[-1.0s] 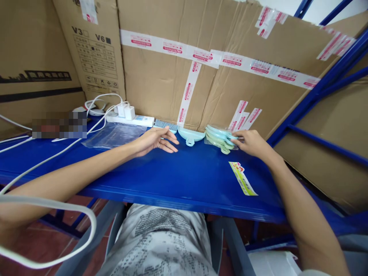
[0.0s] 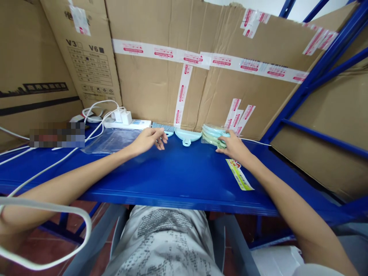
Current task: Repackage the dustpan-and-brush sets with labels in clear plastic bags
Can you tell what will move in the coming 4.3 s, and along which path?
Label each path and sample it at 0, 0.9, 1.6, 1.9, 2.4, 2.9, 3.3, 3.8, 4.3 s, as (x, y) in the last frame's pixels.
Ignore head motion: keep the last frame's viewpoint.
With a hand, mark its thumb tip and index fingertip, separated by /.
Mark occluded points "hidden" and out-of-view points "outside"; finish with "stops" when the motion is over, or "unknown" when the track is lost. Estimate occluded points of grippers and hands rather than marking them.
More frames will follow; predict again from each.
light blue dustpan: (187, 136) (187, 136) (187, 149) (187, 152) (193, 152) (186, 154) (187, 154) (193, 160) (184, 152)
light blue hand brush: (163, 128) (162, 131) (166, 123) (185, 134) (209, 134) (216, 136) (218, 148) (217, 153) (225, 151)
left hand: (167, 130)/(166, 140) (159, 141)/(161, 141) (155, 123)/(159, 127) (166, 141)/(170, 144) (179, 170)/(191, 160) (169, 147)/(170, 145) (171, 148)/(172, 146) (174, 154)/(179, 150) (168, 138)/(172, 142)
right hand: (216, 149)/(217, 139) (193, 168)/(184, 153) (196, 182)/(183, 174) (199, 158)/(194, 134) (206, 144)/(215, 135) (223, 127)/(222, 125) (221, 129)/(220, 132) (216, 132)/(217, 137) (222, 130)/(227, 138)

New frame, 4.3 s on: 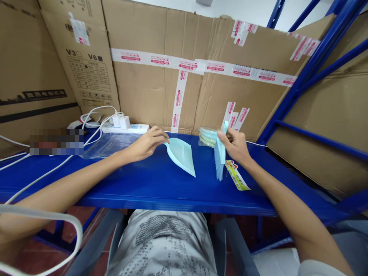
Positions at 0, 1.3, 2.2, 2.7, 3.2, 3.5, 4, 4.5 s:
light blue dustpan: (181, 155) (190, 163) (189, 161) stops
light blue hand brush: (220, 153) (187, 156) (185, 155) stops
left hand: (165, 141)/(169, 145) (172, 154)/(176, 135) (172, 162)/(176, 154) (170, 157)/(175, 154) (170, 157)/(174, 155) stops
right hand: (216, 132)/(222, 140) (200, 164)/(189, 145) (192, 179)/(182, 156) (196, 167)/(193, 164) (198, 164)/(196, 164) stops

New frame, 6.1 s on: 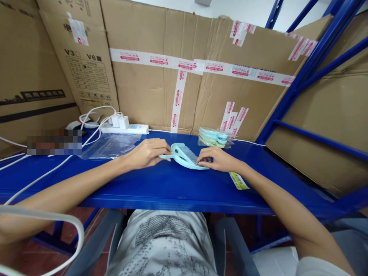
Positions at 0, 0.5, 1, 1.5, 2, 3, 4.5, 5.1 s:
light blue dustpan: (186, 159) (185, 158) (185, 161) (184, 159) (184, 162) (187, 167) stops
light blue hand brush: (182, 154) (182, 155) (183, 159) (183, 159) (183, 163) (186, 170) stops
yellow-green paper label: (239, 180) (239, 180) (239, 180) (235, 174) (226, 173) (189, 158) (200, 169) (200, 169)
clear plastic bag: (110, 146) (110, 146) (110, 146) (110, 146) (110, 146) (110, 146) (114, 147) (134, 152)
left hand: (169, 157)/(171, 159) (172, 175)/(168, 165) (172, 190)/(171, 179) (173, 193)/(167, 183) (174, 161)/(172, 162) (175, 165)/(180, 163) (144, 145)/(137, 146) (162, 145)/(160, 148)
right hand: (198, 164)/(198, 166) (198, 161)/(196, 162) (199, 158)/(199, 161) (227, 170)/(220, 159) (223, 160)/(225, 159) (201, 156)/(199, 154) (201, 151)/(198, 151) (201, 155)/(198, 161)

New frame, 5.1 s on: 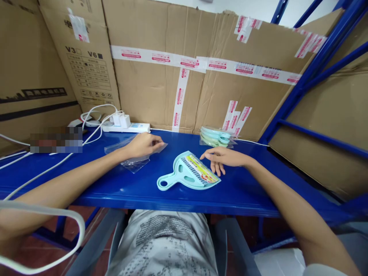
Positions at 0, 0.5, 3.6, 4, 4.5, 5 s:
light blue dustpan: (193, 172) (194, 174) (195, 162) (181, 180) (168, 185) (176, 169)
light blue hand brush: (187, 173) (188, 174) (191, 163) (175, 182) (162, 185) (171, 168)
yellow-green paper label: (201, 169) (201, 169) (206, 160) (195, 176) (184, 179) (189, 168)
clear plastic bag: (135, 152) (136, 145) (157, 186) (158, 193) (156, 187) (164, 178)
left hand: (164, 144)/(161, 148) (170, 180)/(181, 167) (172, 170)/(174, 169) (179, 172)/(182, 172) (179, 171)/(182, 170) (153, 145)/(146, 149)
right hand: (203, 155)/(200, 161) (201, 160)/(201, 160) (201, 145)/(197, 143) (190, 156)/(188, 153) (187, 173)/(183, 153) (191, 165)/(191, 148)

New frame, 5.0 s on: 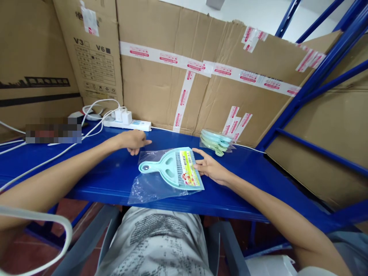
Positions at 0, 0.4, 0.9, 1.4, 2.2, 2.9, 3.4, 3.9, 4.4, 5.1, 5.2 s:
light blue dustpan: (177, 169) (183, 158) (176, 163) (182, 153) (185, 151) (184, 143) (185, 144) (186, 144) (187, 146) (184, 141) (183, 138)
light blue hand brush: (171, 168) (178, 157) (171, 162) (178, 150) (180, 149) (175, 145) (177, 149) (178, 149) (180, 149) (178, 141) (177, 139)
yellow-green paper label: (189, 169) (193, 159) (190, 162) (193, 155) (196, 153) (195, 150) (197, 158) (199, 157) (200, 156) (206, 144) (208, 140)
clear plastic bag: (164, 176) (172, 165) (168, 164) (174, 152) (177, 151) (184, 150) (185, 154) (187, 156) (188, 155) (187, 148) (187, 144)
left hand: (153, 144)/(147, 147) (162, 143)/(156, 144) (166, 146)/(162, 143) (166, 139)/(166, 139) (164, 138)/(168, 136) (160, 131)/(163, 132) (162, 131)/(166, 135) (164, 131)/(167, 135) (165, 131)/(168, 136) (161, 127)/(165, 132) (159, 127)/(163, 131)
right hand: (191, 166)/(191, 149) (196, 158)/(197, 144) (193, 160)/(195, 144) (198, 153)/(195, 146) (201, 148)/(201, 137) (204, 146)/(204, 139) (199, 156)/(194, 149) (200, 156)/(194, 145) (198, 160)/(194, 143) (206, 148)/(205, 135) (209, 146)/(208, 135)

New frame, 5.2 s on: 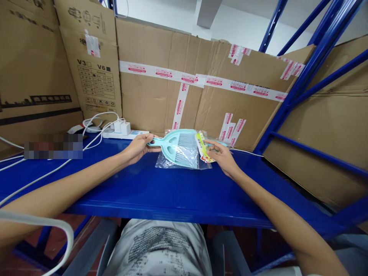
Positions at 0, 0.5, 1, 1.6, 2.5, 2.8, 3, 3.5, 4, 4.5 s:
light blue dustpan: (179, 146) (178, 147) (178, 147) (178, 146) (181, 151) (183, 156) (184, 154) (186, 157) (193, 157) (230, 129)
light blue hand brush: (174, 147) (173, 147) (173, 147) (173, 146) (176, 149) (178, 154) (178, 153) (181, 155) (188, 156) (229, 132)
yellow-green paper label: (204, 147) (203, 148) (201, 147) (204, 143) (192, 154) (189, 156) (189, 155) (194, 159) (202, 159) (229, 121)
clear plastic bag: (183, 152) (183, 152) (183, 152) (183, 151) (185, 156) (188, 160) (187, 158) (190, 162) (199, 160) (228, 128)
left hand: (156, 136)/(160, 140) (155, 136)/(158, 140) (155, 136)/(159, 140) (154, 136)/(159, 140) (160, 137)/(162, 143) (163, 140)/(164, 146) (160, 140)/(163, 145) (166, 142)/(166, 147) (170, 149)/(173, 152) (171, 152)/(174, 152)
right hand: (204, 153)/(203, 142) (206, 150)/(204, 144) (203, 154)/(202, 143) (206, 150)/(206, 138) (197, 159)/(195, 148) (196, 162)/(199, 144) (199, 157)/(204, 141) (205, 146)/(199, 149) (207, 148)/(207, 147) (223, 119)/(221, 120)

